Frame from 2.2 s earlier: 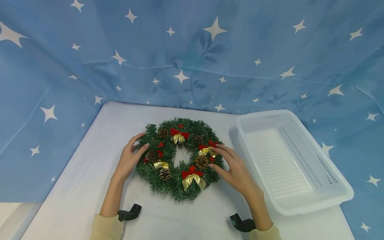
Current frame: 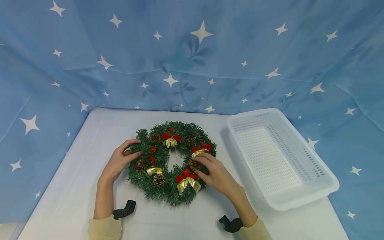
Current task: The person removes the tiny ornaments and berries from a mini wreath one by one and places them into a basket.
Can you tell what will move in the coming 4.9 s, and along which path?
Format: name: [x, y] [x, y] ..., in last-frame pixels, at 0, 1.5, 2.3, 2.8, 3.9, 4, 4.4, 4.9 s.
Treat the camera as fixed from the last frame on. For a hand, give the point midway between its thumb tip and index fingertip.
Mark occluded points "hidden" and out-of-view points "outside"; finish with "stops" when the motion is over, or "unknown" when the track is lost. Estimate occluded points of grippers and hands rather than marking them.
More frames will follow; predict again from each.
small brown pine cone: [195, 165] [200, 161] [203, 159] [207, 158] [222, 150] [224, 150] [229, 146] [233, 143]
right hand: [196, 166] [202, 163] [206, 161] [210, 160] [225, 152] [226, 151] [232, 148] [235, 144]

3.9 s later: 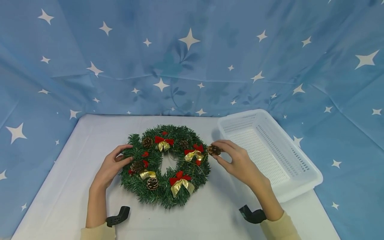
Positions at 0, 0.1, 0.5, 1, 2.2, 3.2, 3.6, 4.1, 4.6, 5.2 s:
small brown pine cone: [214, 150] [215, 149] [220, 146] [224, 142] [232, 133] [235, 130] [235, 132] [234, 133] stops
right hand: [216, 152] [218, 151] [223, 147] [226, 144] [236, 134] [236, 131] [236, 132] [235, 134] [233, 136] [232, 137]

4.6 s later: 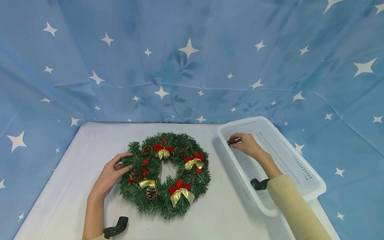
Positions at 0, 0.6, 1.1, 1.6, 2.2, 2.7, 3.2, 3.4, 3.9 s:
right hand: [233, 142] [233, 143] [233, 143] [234, 144] [235, 143] [236, 141] [236, 137] [233, 136] [221, 136]

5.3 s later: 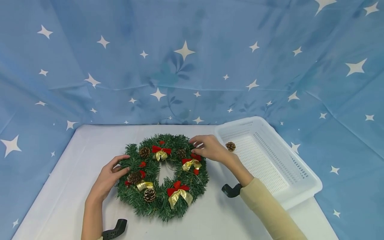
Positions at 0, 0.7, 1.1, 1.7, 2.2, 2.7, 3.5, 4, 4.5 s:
small dark brown pine cone: [182, 153] [182, 153] [182, 153] [183, 151] [186, 150] [188, 148] [198, 145] [210, 142] [221, 140]
right hand: [193, 148] [184, 153] [182, 154] [182, 153] [184, 151] [188, 148] [202, 143] [214, 140] [225, 138]

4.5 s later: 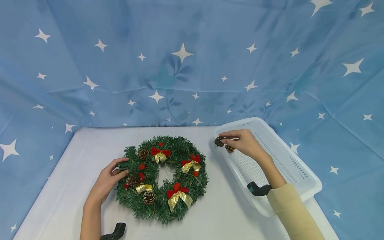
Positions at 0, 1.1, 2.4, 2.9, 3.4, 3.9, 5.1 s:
small dark brown pine cone: [220, 141] [229, 141] [240, 142] [241, 143] [240, 143] [237, 143] [236, 144]
right hand: [224, 139] [234, 138] [244, 139] [246, 140] [244, 141] stops

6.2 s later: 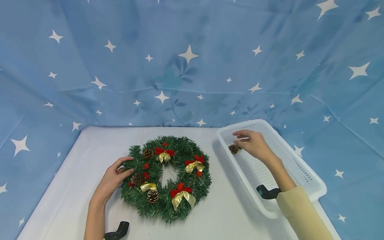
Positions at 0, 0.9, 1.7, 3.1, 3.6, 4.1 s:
right hand: [237, 139] [220, 151] [205, 163] [183, 181] [172, 186] [161, 190]

